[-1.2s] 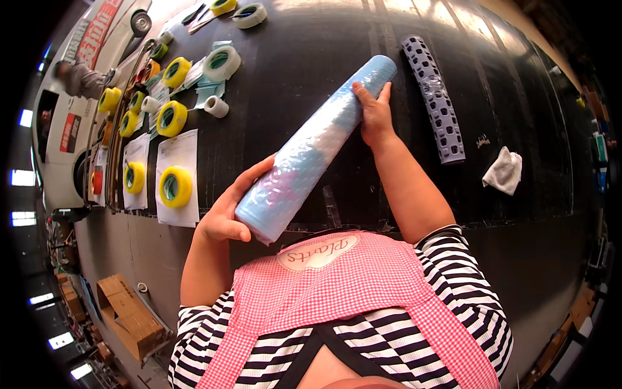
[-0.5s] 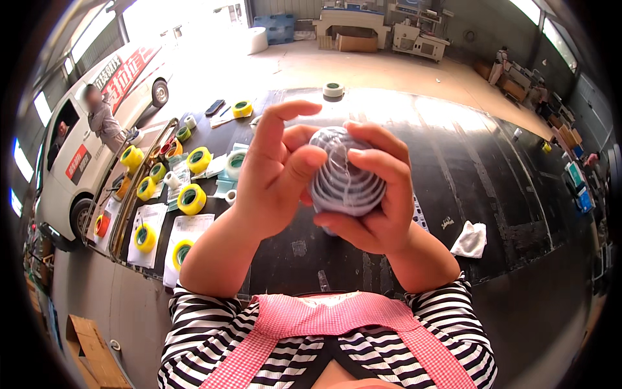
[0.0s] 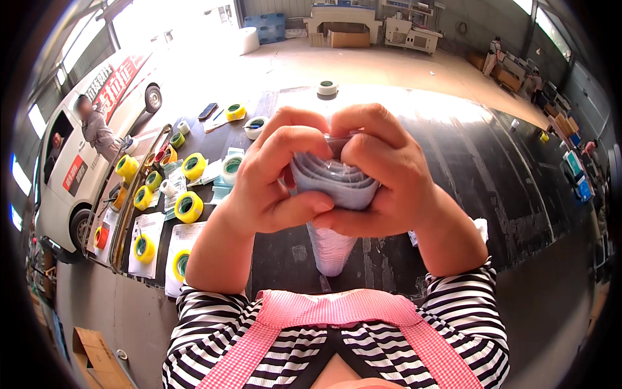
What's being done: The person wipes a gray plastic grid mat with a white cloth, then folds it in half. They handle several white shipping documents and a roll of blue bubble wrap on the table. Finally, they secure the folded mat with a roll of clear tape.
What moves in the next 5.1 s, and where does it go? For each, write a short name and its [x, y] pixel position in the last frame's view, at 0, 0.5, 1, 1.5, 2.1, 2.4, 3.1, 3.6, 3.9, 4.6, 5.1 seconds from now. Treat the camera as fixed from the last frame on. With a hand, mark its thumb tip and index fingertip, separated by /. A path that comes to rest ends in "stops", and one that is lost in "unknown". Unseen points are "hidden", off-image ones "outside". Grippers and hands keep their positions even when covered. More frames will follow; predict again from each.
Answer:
rolled blue patterned mat: [333, 199] [325, 205] [316, 214] [357, 194] [388, 191] [380, 208] [342, 207] [344, 209] [345, 208] [339, 224] [339, 223]
clear plastic wrapper sleeve: [333, 185] [334, 191] [337, 192] [348, 208] [304, 279] [213, 319] [223, 306] [294, 288] stops
left hand: [332, 205]/[327, 145] [318, 156]/[337, 112] [306, 176]/[279, 133] [330, 171]/[315, 168] [263, 318]/[264, 316] [199, 361]/[199, 356] [291, 283]/[280, 284] [326, 267]/[314, 246] [337, 273]/[319, 242] [340, 289]/[327, 260] [341, 287]/[329, 258]
right hand: [323, 212]/[346, 163] [351, 147]/[352, 114] [364, 157]/[381, 134] [337, 148]/[329, 149] [424, 137]/[419, 137] [419, 143]/[411, 144] [338, 201]/[357, 183] [355, 225]/[353, 210] [347, 234]/[353, 211] [341, 245]/[352, 225] [339, 244]/[351, 225]

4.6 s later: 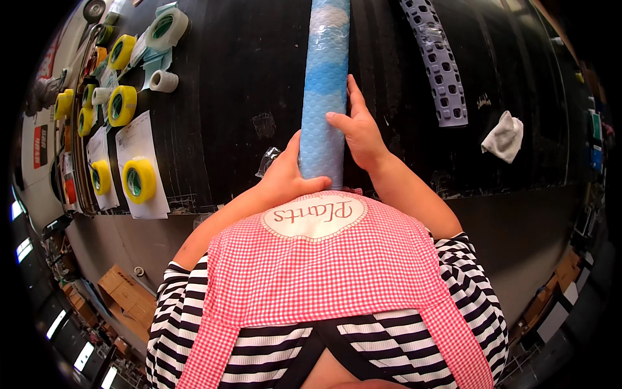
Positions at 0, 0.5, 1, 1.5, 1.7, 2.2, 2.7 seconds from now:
rolled blue patterned mat: [327, 83] [326, 81] [325, 85] [324, 88] [322, 87] [332, 84] [453, 253]
clear plastic wrapper sleeve: [269, 162] [269, 162] [269, 162] [269, 162] [269, 162] [269, 162] [401, 172]
left hand: [329, 183]/[309, 132] [330, 180]/[312, 129] [331, 180]/[310, 128] [331, 179]/[311, 126] [329, 178]/[309, 126] [317, 160]/[291, 116] [501, 213]/[511, 205]
right hand: [329, 115]/[348, 80] [327, 113]/[345, 80] [322, 133]/[350, 91] [324, 152]/[349, 107] [334, 129]/[349, 104] [383, 209]/[383, 195] [429, 270]/[451, 220]

